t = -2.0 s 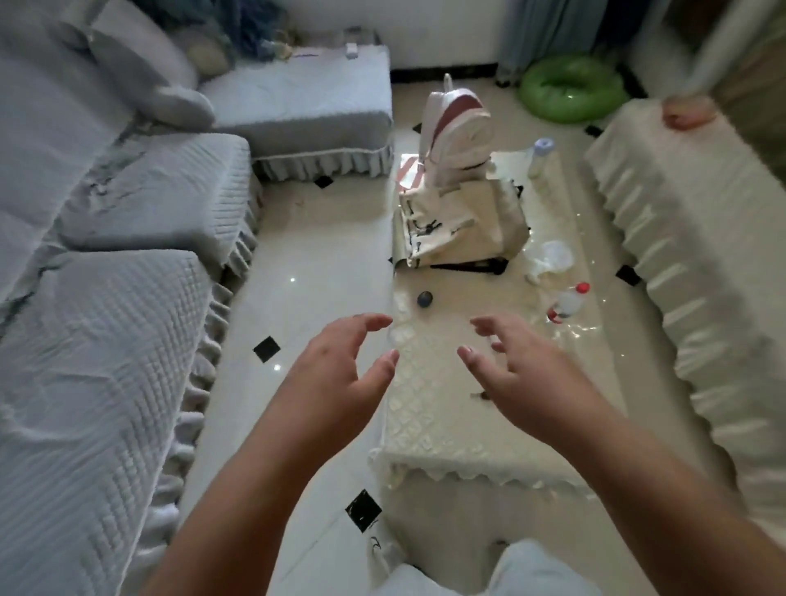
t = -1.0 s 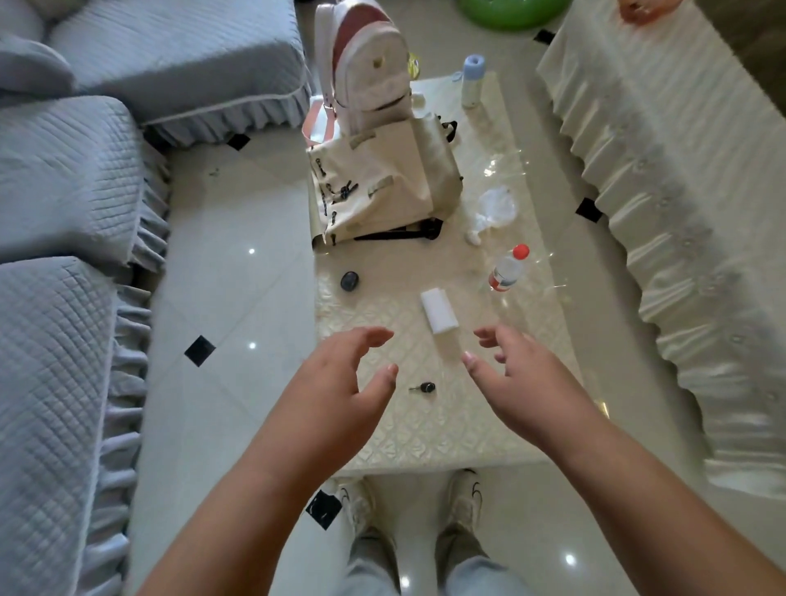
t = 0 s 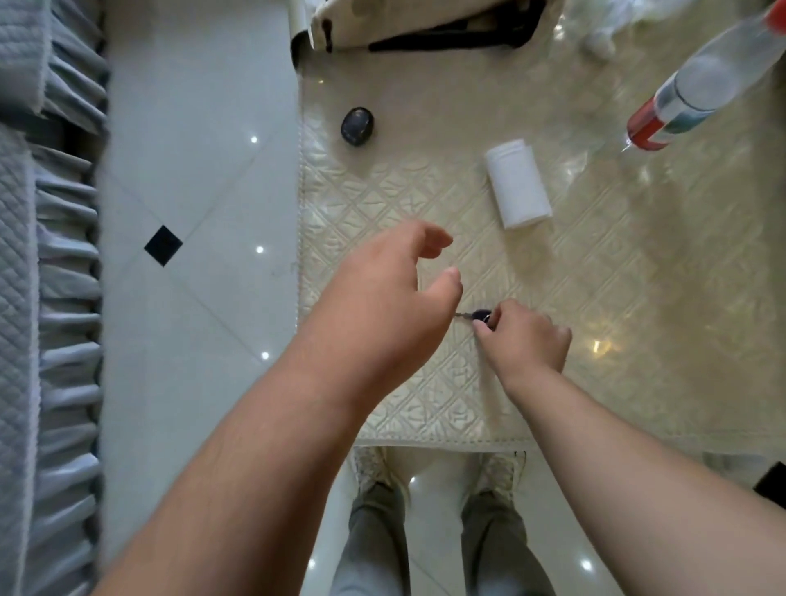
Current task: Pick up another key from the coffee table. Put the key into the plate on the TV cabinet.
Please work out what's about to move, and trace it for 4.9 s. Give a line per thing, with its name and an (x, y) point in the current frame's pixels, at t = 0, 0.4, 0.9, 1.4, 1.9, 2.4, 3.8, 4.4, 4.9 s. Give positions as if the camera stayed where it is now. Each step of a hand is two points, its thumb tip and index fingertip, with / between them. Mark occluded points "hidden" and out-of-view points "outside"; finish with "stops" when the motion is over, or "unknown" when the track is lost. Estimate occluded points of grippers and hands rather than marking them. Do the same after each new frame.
left hand: (457, 265)/(456, 235) (470, 207)/(467, 171) unknown
right hand: (482, 316)/(497, 323) (507, 311)/(509, 310) unknown

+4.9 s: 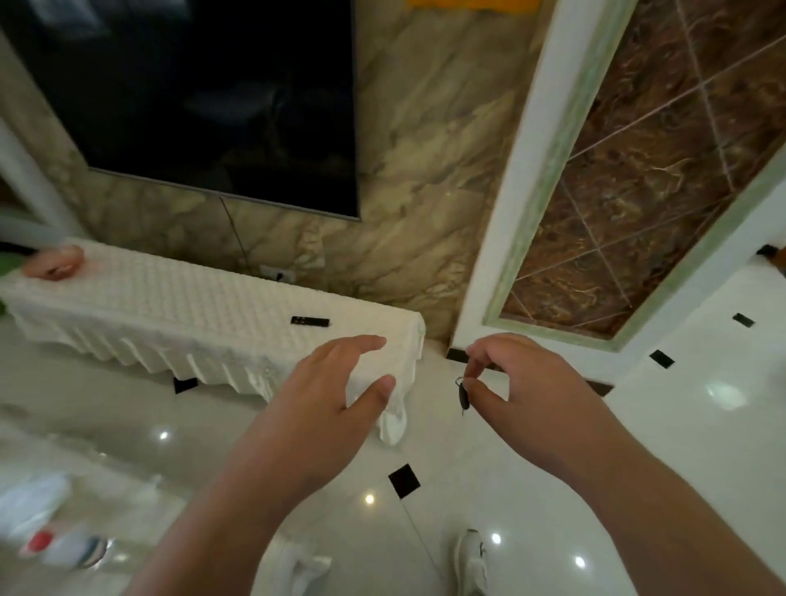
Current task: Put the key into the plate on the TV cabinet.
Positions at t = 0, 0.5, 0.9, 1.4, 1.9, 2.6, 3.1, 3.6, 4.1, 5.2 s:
black-headed key with ring: (463, 396) (414, 323) (388, 286) (318, 240) (159, 250) (54, 183) (44, 178) outside outside outside
left hand: (390, 376)/(387, 333) (394, 260)/(374, 236) (356, 271)/(332, 253) (253, 231)/(238, 216) (92, 251)/(72, 239) outside outside outside outside outside
right hand: (462, 379)/(466, 378) (455, 230)/(460, 230) (382, 269)/(384, 266) (309, 227)/(310, 225) (150, 239)/(151, 235) (43, 181)/(48, 176) (33, 173)/(36, 171) outside outside outside

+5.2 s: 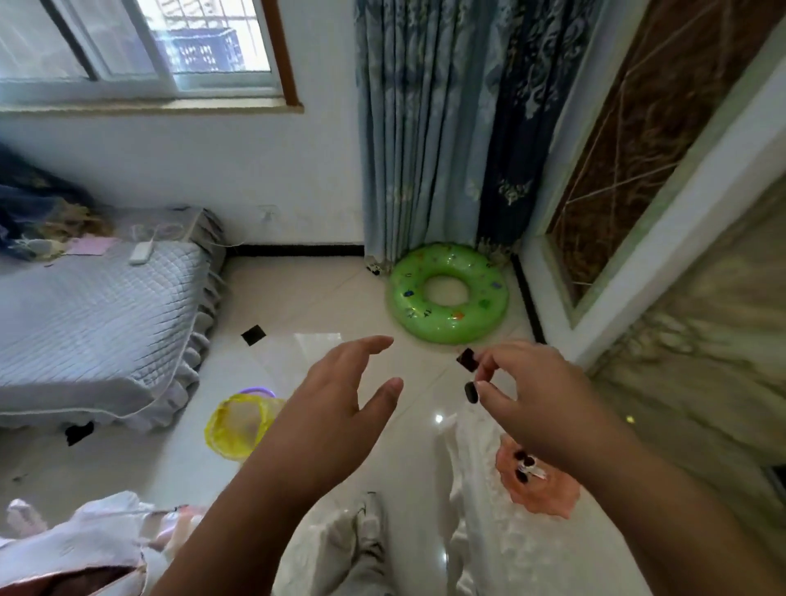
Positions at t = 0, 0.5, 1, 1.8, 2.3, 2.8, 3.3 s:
black-headed key with ring: (470, 392) (464, 253) (456, 181) (613, 252) (592, 353) (555, 432) (517, 462)
left hand: (399, 381)/(395, 335) (417, 223)/(422, 203) (422, 160)/(422, 145) (586, 198)/(608, 195) (593, 291)/(617, 291) (568, 371)/(584, 372) (558, 409)/(570, 412)
right hand: (476, 382)/(482, 386) (470, 247)/(472, 252) (461, 174)/(463, 176) (620, 248)/(622, 251) (598, 357)/(598, 355) (556, 437)/(556, 436) (519, 467)/(516, 467)

